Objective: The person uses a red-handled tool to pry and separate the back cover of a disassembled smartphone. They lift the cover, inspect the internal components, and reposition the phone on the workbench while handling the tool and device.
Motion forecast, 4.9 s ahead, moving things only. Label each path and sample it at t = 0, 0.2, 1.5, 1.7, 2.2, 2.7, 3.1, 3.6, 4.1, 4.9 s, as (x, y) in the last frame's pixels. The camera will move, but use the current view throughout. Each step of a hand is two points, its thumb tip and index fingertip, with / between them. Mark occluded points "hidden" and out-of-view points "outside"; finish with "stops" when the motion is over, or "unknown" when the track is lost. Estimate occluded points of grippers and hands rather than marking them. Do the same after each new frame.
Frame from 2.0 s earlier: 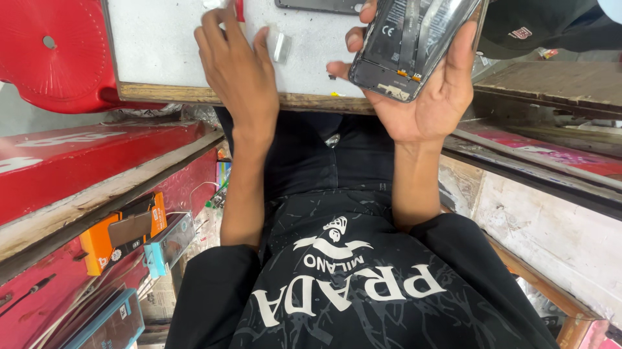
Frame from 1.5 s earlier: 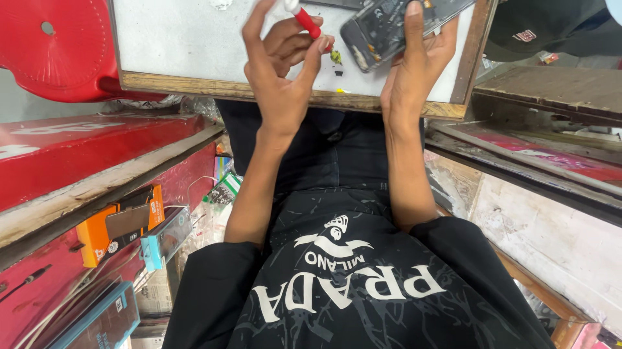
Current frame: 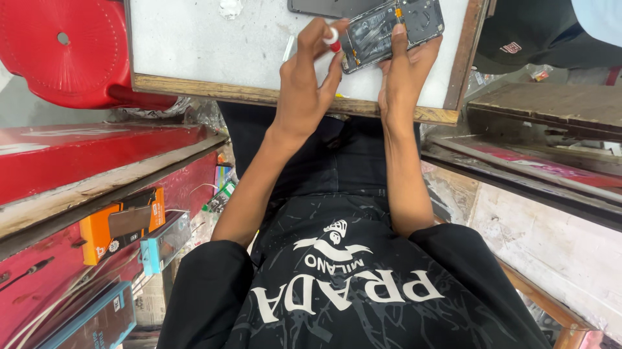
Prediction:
opened smartphone body: (391, 31) (389, 32) (357, 35) (350, 44) stops
red-handled screwdriver: (335, 45) (330, 43) (305, 23) (293, 20) (308, 22) (304, 29) (301, 32) (305, 32) (304, 33) (301, 38)
small black speaker cover: (348, 50) (344, 47) (312, 22) (311, 37) stops
black motherboard cover: (423, 18) (424, 19) (389, 33) (382, 37) stops
left hand: (345, 50)/(328, 22) (346, 47)/(322, 15) (302, 36)/(292, 9) (309, 25)/(285, 0) (303, 31)/(299, 3) (298, 38)/(294, 9) (312, 38)/(296, 19) (313, 37)/(301, 23) (310, 47)/(291, 33) (308, 44)/(291, 13)
right hand: (400, 27)/(421, 11) (399, 28)/(421, 11) (365, 72)/(408, 9) (367, 71)/(408, 11) (361, 74)/(404, 19) (364, 76)/(396, 23) (366, 80)/(400, 33) (366, 79)/(405, 25) (366, 77)/(404, 29) (316, 44)/(316, 22)

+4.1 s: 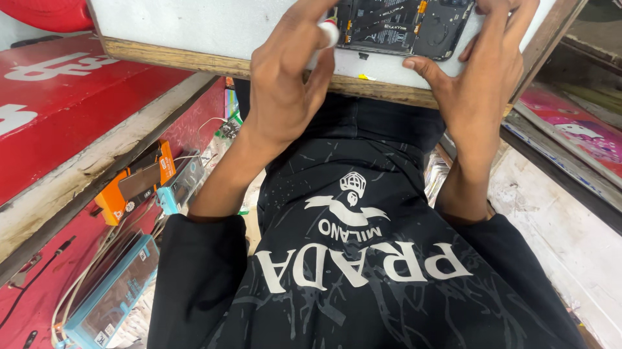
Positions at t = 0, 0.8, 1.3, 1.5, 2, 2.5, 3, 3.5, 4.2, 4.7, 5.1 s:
red-handled screwdriver: (330, 29) (326, 36) (300, 21) (283, 25) (269, 13) (275, 8) (278, 4) outside outside outside (283, 1)
small black speaker cover: (344, 15) (344, 15) (344, 15) (344, 15) (344, 15) (344, 15) (343, 17) (344, 21) (353, 15) outside outside
left hand: (338, 43)/(311, 41) (335, 35)/(314, 11) (315, 25)/(274, 10) (301, 31)/(253, 22) (285, 17)/outside outside outside outside outside outside (302, 13)/outside
right hand: (407, 71)/(480, 12) (346, 24)/outside (344, 18)/(362, 7) (350, 20)/(364, 7) (337, 58)/outside (332, 60)/outside (340, 41)/outside (347, 24)/(348, 4) (357, 14)/outside outside outside

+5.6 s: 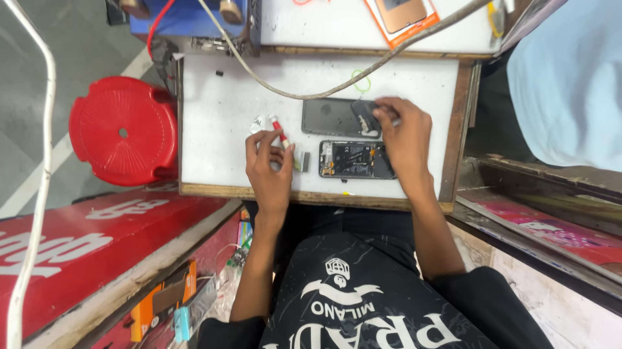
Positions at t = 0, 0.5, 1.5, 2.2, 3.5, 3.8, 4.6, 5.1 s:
opened smartphone body: (358, 160) (353, 147) (366, 114) (370, 68) (370, 73) (389, 64) (389, 81) (391, 88)
red-handled screwdriver: (282, 138) (287, 20) stops
small black speaker cover: (365, 116) (404, 6) stops
black motherboard cover: (383, 162) (380, 148) (394, 121) (402, 74) (403, 76) (420, 37) (395, 46) (395, 52)
thin metal blade: (305, 162) hidden hidden (312, 67) hidden (296, 58) stops
left hand: (290, 148)/(281, 133) (314, 161)/(307, 141) (314, 121)/(313, 101) (306, 82)/(308, 52) (324, 72)/(317, 41) (342, 91)/(339, 75) (363, 70)/(365, 53) (376, 77)/(386, 47)
right hand: (378, 113)/(381, 102) (399, 144)/(399, 136) (415, 113)/(419, 105) (390, 107)/(418, 50) (396, 104)/(420, 47) (415, 66)/(421, 24) (379, 87)/(393, 35) (379, 95)/(390, 41)

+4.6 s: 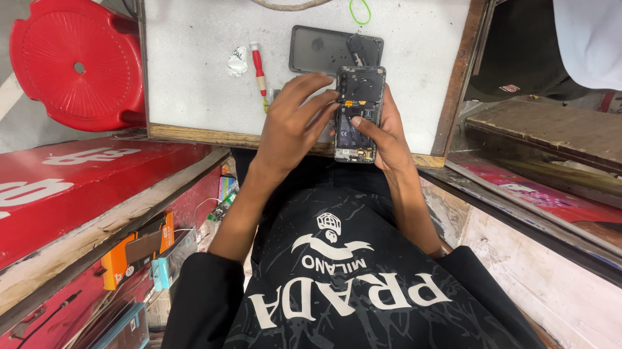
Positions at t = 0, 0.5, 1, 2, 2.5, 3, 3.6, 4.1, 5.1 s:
opened smartphone body: (359, 114) (361, 119) (361, 122) (357, 123) (358, 128) (348, 128) (347, 110) stops
red-handled screwdriver: (260, 78) (260, 78) (260, 78) (260, 78) (259, 74) (250, 69) (274, 89) (286, 108) (305, 118)
black motherboard cover: (362, 84) (363, 89) (359, 92) (353, 95) (352, 100) (337, 105) (324, 98) stops
thin metal blade: (277, 95) (277, 95) (277, 95) (277, 95) (277, 95) (292, 99) (311, 105) (396, 82) (399, 77)
left hand: (335, 107)/(334, 93) (349, 110)/(354, 86) (349, 119)/(351, 87) (303, 88)/(298, 69) (264, 82)/(242, 48) (256, 70)/(218, 41) (288, 92)/(272, 66) (294, 113)/(265, 97) (320, 118)/(305, 110)
right hand: (351, 119)/(360, 75) (353, 126)/(359, 79) (356, 128)/(357, 81) (368, 110)/(357, 92) (365, 110)/(354, 95) (356, 116)/(356, 87) (321, 112)/(328, 81) (396, 72)/(398, 57) (333, 128)/(341, 88)

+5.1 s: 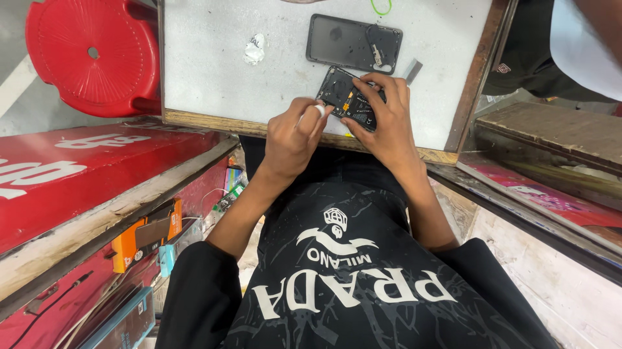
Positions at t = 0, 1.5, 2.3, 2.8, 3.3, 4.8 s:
red-handled screwdriver: (319, 108) (320, 111) (325, 104) (318, 101) (308, 97) (258, 72)
black motherboard cover: (336, 89) (336, 89) (336, 89) (336, 89) (336, 89) (336, 39)
left hand: (331, 110)/(318, 100) (326, 115)/(317, 97) (327, 111)/(324, 90) (332, 106)/(317, 85) (328, 105)/(305, 84) (280, 79)/(268, 58)
right hand: (343, 121)/(353, 80) (353, 98)/(358, 79) (348, 90)/(357, 68) (351, 96)/(352, 73) (346, 89)/(355, 75) (354, 27)/(352, 20)

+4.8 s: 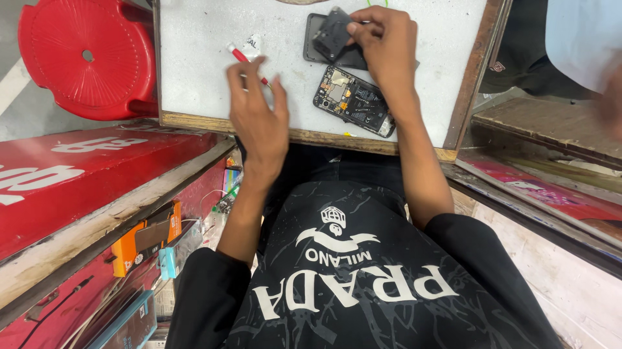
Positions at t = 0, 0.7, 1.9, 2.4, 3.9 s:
opened smartphone body: (356, 102) (356, 93) (341, 95) (354, 93) (350, 101)
left hand: (276, 77)/(264, 55) (317, 103)/(314, 80) (302, 107)/(294, 75) (330, 102)/(324, 69) (353, 102)/(364, 92)
right hand: (351, 22)/(348, 15) (361, 130)/(378, 79) (351, 124)/(360, 73) (352, 102)/(364, 73) (371, 99)/(374, 71)

